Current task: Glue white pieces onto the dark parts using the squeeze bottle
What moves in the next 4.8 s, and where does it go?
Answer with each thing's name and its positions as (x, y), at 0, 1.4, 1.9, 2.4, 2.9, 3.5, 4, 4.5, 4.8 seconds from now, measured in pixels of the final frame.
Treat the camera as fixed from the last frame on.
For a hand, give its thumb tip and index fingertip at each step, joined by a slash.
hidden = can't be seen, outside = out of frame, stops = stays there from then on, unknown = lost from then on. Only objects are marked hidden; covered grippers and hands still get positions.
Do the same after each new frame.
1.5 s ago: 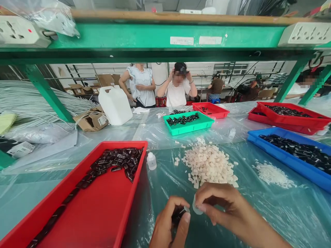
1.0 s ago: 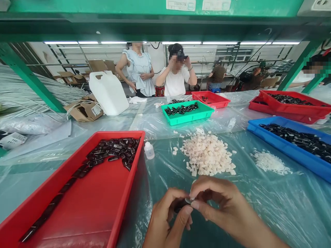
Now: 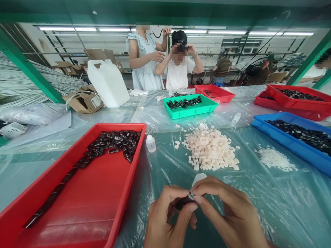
translucent squeeze bottle: (199, 180) (199, 180) (199, 180) (199, 180) (195, 180) (210, 160) (208, 171) (211, 172) (216, 172)
small dark plastic part: (184, 202) (227, 237) hidden hidden hidden hidden hidden hidden hidden
small dark plastic part: hidden hidden hidden hidden hidden (191, 159) (185, 169) (191, 169) (192, 173)
right hand: (197, 196)/(193, 198) (236, 246)/(231, 239) unknown

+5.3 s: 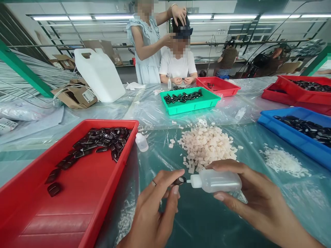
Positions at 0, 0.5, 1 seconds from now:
translucent squeeze bottle: (217, 181) (217, 183) (227, 198)
small dark plastic part: (179, 181) (180, 186) (180, 188)
left hand: (174, 188)/(187, 171) (178, 192)/(191, 178) (178, 191)/(188, 183)
right hand: (215, 191)/(213, 171) (219, 193)/(210, 176) (225, 203)/(225, 185)

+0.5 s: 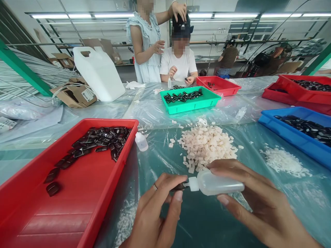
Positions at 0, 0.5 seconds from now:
translucent squeeze bottle: (217, 183) (227, 197)
left hand: (178, 192)/(191, 178) (178, 191)/(188, 183)
right hand: (219, 193)/(211, 176) (226, 203)/(226, 186)

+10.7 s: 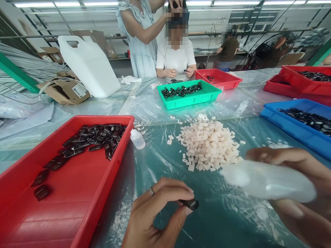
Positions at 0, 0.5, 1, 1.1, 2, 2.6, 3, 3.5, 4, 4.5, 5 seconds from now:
translucent squeeze bottle: (269, 181) (199, 192) (193, 190) stops
small dark plastic part: (190, 204) (198, 219) (208, 239) (206, 239) (182, 237) (173, 242) (172, 242) (167, 247) outside (180, 239) outside
right hand: (264, 191)/(263, 168) (196, 205)/(196, 181) (233, 168)/(233, 163) (233, 168)/(234, 163) (207, 244)/(189, 246) (194, 245)/(191, 247) outside/(178, 242) (293, 178)/(288, 171) (277, 163)/(277, 158) outside outside

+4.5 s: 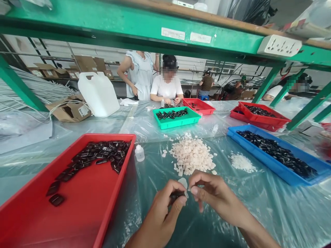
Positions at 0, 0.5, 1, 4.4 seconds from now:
translucent squeeze bottle: (183, 184) (183, 184) (183, 184) (189, 171)
left hand: (184, 193)/(185, 198) (184, 194)/(182, 201) (186, 200)/(183, 205) unknown
right hand: (190, 190)/(189, 195) (187, 196)/(186, 199) (186, 197)/(186, 201) (190, 175)/(184, 166)

